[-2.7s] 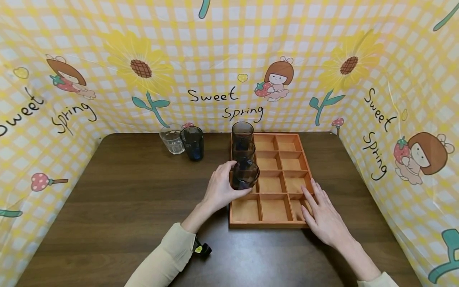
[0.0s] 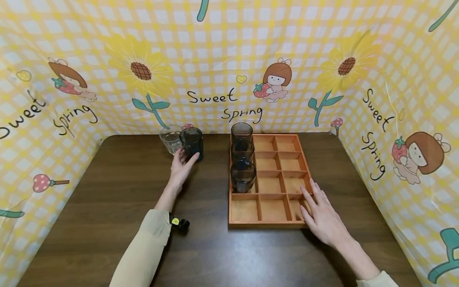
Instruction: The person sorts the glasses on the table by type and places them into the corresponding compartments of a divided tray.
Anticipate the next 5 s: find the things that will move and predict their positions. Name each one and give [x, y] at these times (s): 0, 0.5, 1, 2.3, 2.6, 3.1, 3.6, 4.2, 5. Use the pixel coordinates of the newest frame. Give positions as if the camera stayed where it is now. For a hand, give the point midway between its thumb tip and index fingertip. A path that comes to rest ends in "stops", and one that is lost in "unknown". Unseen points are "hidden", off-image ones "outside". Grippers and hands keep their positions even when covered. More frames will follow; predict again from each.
dark tinted glass: [191, 143] [192, 143] [193, 143] [195, 159] [198, 162] [205, 170] [211, 177] [226, 188] [240, 193]
left hand: [182, 149] [188, 145] [187, 143] [188, 154] [190, 158] [200, 168] [206, 177] [221, 187] [234, 195]

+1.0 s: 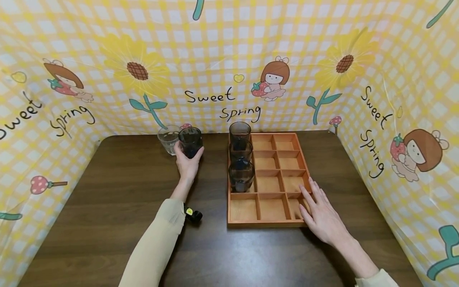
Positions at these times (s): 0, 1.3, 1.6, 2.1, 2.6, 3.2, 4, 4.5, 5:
dark tinted glass: [191, 143] [193, 159] [196, 162] [203, 170] [210, 177] [224, 187] [239, 193] stops
left hand: [185, 143] [186, 154] [189, 158] [198, 168] [204, 177] [219, 187] [232, 195] stops

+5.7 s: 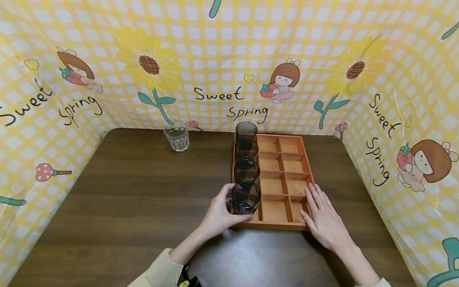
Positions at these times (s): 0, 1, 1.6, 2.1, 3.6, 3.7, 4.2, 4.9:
left hand: [239, 200] [216, 188] [176, 160] [170, 155] [171, 136] stops

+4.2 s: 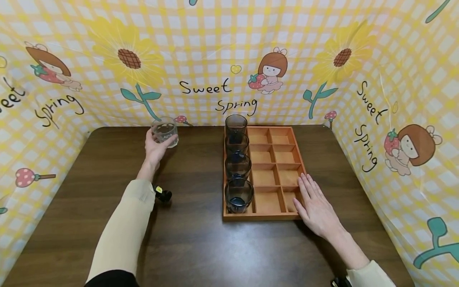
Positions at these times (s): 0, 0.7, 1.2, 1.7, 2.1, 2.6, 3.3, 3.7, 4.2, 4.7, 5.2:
clear faceted glass: [165, 133] [165, 134] [177, 139] [190, 140] [197, 140] [209, 137] [240, 129] [250, 125] [257, 121] [259, 123] [261, 125]
left hand: [159, 130] [160, 131] [171, 136] [184, 136] [191, 133] [201, 129] [231, 123] [242, 120] [250, 117] [253, 118] [253, 123]

